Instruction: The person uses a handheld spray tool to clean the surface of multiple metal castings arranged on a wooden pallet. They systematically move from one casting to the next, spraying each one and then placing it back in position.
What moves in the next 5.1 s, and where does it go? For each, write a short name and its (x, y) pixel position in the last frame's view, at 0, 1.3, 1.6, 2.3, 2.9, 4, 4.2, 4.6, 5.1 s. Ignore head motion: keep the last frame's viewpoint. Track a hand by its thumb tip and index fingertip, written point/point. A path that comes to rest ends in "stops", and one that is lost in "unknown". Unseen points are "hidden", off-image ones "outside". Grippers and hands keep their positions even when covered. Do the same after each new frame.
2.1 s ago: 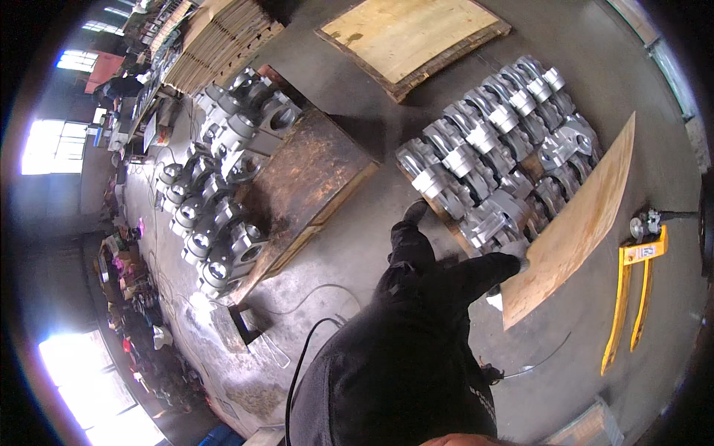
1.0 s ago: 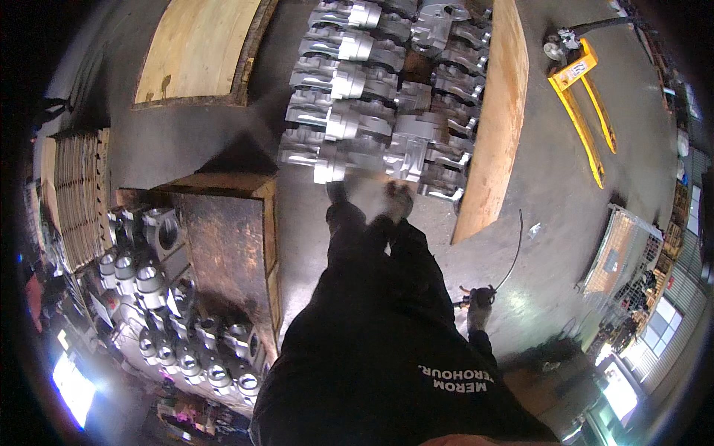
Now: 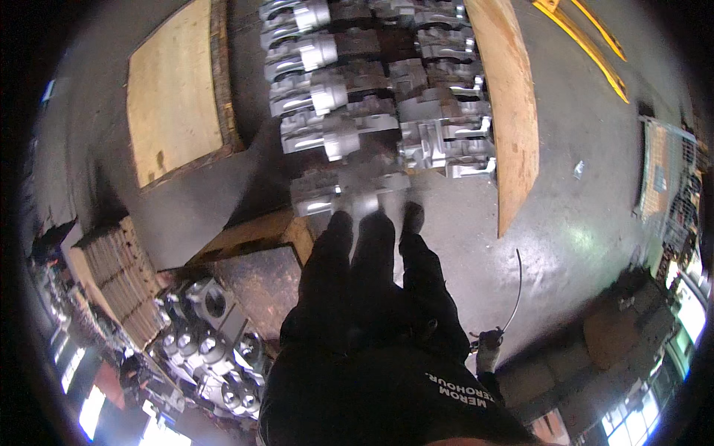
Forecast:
silver metal casting: (350, 192) (309, 309) (283, 336) (286, 340) (289, 338) (289, 338) (286, 338) (283, 329) (282, 320)
air spray gun with long curved nozzle: (490, 339) (475, 312) (435, 324) (356, 319) (362, 390) (394, 375) (387, 382) (388, 389) (383, 383)
left hand: (349, 200)/(346, 199) (301, 318)/(308, 312) (278, 354)/(284, 348) (291, 357)/(286, 346) (334, 409)/(320, 409) (298, 382)/(268, 375) (289, 352)/(255, 344) (288, 340)/(253, 330) (285, 332)/(248, 320)
right hand: (482, 336)/(491, 329) (469, 312)/(476, 304) (433, 331)/(432, 321) (351, 322)/(346, 307) (365, 397)/(365, 383) (391, 377)/(391, 376) (385, 383)/(391, 385) (385, 391)/(389, 394) (381, 385)/(382, 387)

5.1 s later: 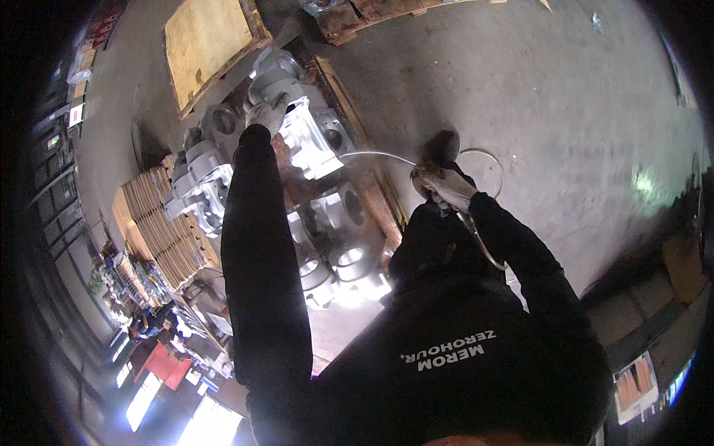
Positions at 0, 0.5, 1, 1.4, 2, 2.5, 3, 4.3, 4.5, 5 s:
air spray gun with long curved nozzle: (426, 175) (424, 167) (435, 150) (434, 161) (407, 120) (411, 119) (404, 124) (393, 136) (426, 140) (404, 140)
right hand: (422, 175)/(427, 189) (420, 164)/(427, 177) (430, 149)/(434, 165) (434, 165)/(435, 171) (400, 121)/(406, 135) (408, 125)/(410, 130) (394, 123)/(402, 138) (393, 144)/(401, 139) (427, 150)/(426, 140) (407, 153)/(405, 139)

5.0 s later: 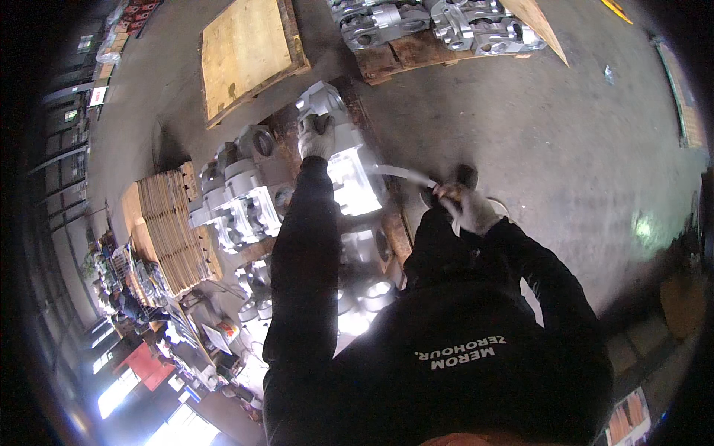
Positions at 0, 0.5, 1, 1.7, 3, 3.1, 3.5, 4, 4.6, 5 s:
air spray gun with long curved nozzle: (444, 192) (427, 172) (437, 138) (420, 124) (421, 131) (418, 133) (418, 136) (417, 137) (416, 114) (390, 105)
left hand: (332, 122)/(314, 115) (325, 122)/(301, 112) (314, 128)/(299, 120) (318, 130)/(305, 120) (319, 127)/(308, 118) (317, 131)/(306, 122) (315, 131)/(304, 125) (312, 132)/(302, 127) (318, 130)/(307, 125) (323, 126)/(311, 120)
right hand: (445, 204)/(444, 191) (427, 179)/(423, 171) (428, 142)/(429, 151) (411, 122)/(416, 136) (413, 129)/(420, 141) (411, 132)/(419, 144) (408, 135)/(415, 148) (407, 136)/(411, 150) (406, 117)/(407, 118) (391, 112)/(393, 108)

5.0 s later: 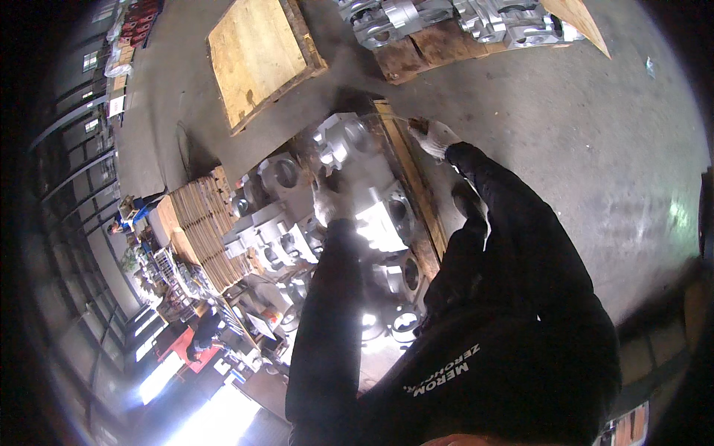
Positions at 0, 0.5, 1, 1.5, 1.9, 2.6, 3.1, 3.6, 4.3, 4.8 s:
silver metal casting: (363, 180) (361, 178) (359, 178) (361, 177) (361, 178) (359, 178) (360, 175) (361, 175) (357, 183) (348, 183)
air spray gun with long curved nozzle: (417, 126) (445, 135) (433, 128) (432, 122) (422, 126) (430, 130) (434, 121) (441, 131) (420, 132) (455, 104)
right hand: (419, 136)/(421, 128) (433, 139)/(443, 150) (425, 129)/(436, 144) (420, 121)/(437, 138) (414, 127)/(428, 143) (421, 129)/(427, 139) (424, 122)/(433, 136) (432, 133)/(434, 137) (414, 141)/(422, 149) (441, 116)/(448, 119)

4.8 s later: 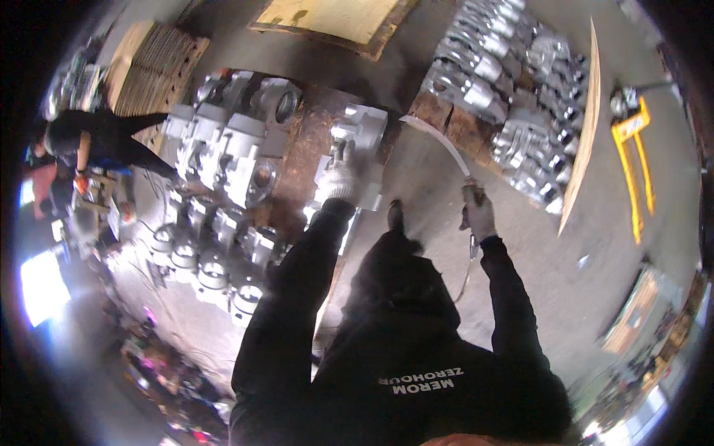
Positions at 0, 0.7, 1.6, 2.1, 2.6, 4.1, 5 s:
silver metal casting: (349, 169) (346, 184) (351, 176) (352, 187) stops
air spray gun with long curved nozzle: (472, 191) (484, 175) (475, 242) (437, 235) (434, 238) (453, 241) (498, 245)
left hand: (361, 164)/(348, 142) (368, 202)/(354, 192) (319, 177)/(326, 175) (335, 225)/(315, 175) (329, 229)/(313, 176) (351, 190)/(336, 171) (342, 198)/(322, 171)
right hand: (458, 190)/(456, 194) (469, 192)/(473, 190) (473, 249)/(470, 244) (436, 235)/(429, 240) (427, 239)/(422, 242) (444, 240)/(441, 235) (493, 245)/(493, 255)

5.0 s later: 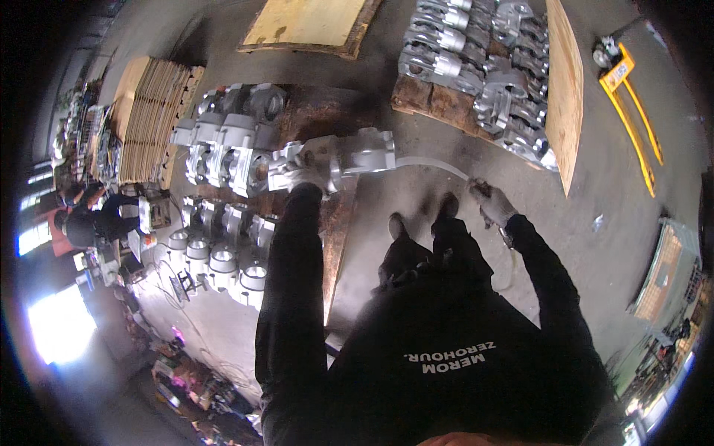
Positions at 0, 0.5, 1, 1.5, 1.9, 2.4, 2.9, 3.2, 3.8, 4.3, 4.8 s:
air spray gun with long curved nozzle: (477, 188) (471, 184) (466, 189) (467, 189) (449, 190) (461, 180) (452, 164) (458, 161) (447, 171) (482, 199) (455, 195)
left hand: (324, 174)/(305, 154) (317, 208)/(294, 161) (314, 209)/(288, 163) (309, 209)/(285, 166) (312, 208)/(287, 162) (309, 214)/(286, 166) (311, 211)/(286, 166) (315, 209)/(290, 165) (288, 164)/(287, 167) (289, 169)/(283, 170) (301, 148)/(291, 156)
right hand: (472, 188)/(476, 200) (465, 184)/(469, 196) (459, 185)/(462, 199) (460, 187)/(462, 199) (444, 185)/(446, 200) (453, 181)/(451, 184) (448, 168)/(446, 165) (451, 166)/(448, 167) (446, 171)/(444, 167) (471, 201)/(469, 205) (452, 198)/(447, 199)

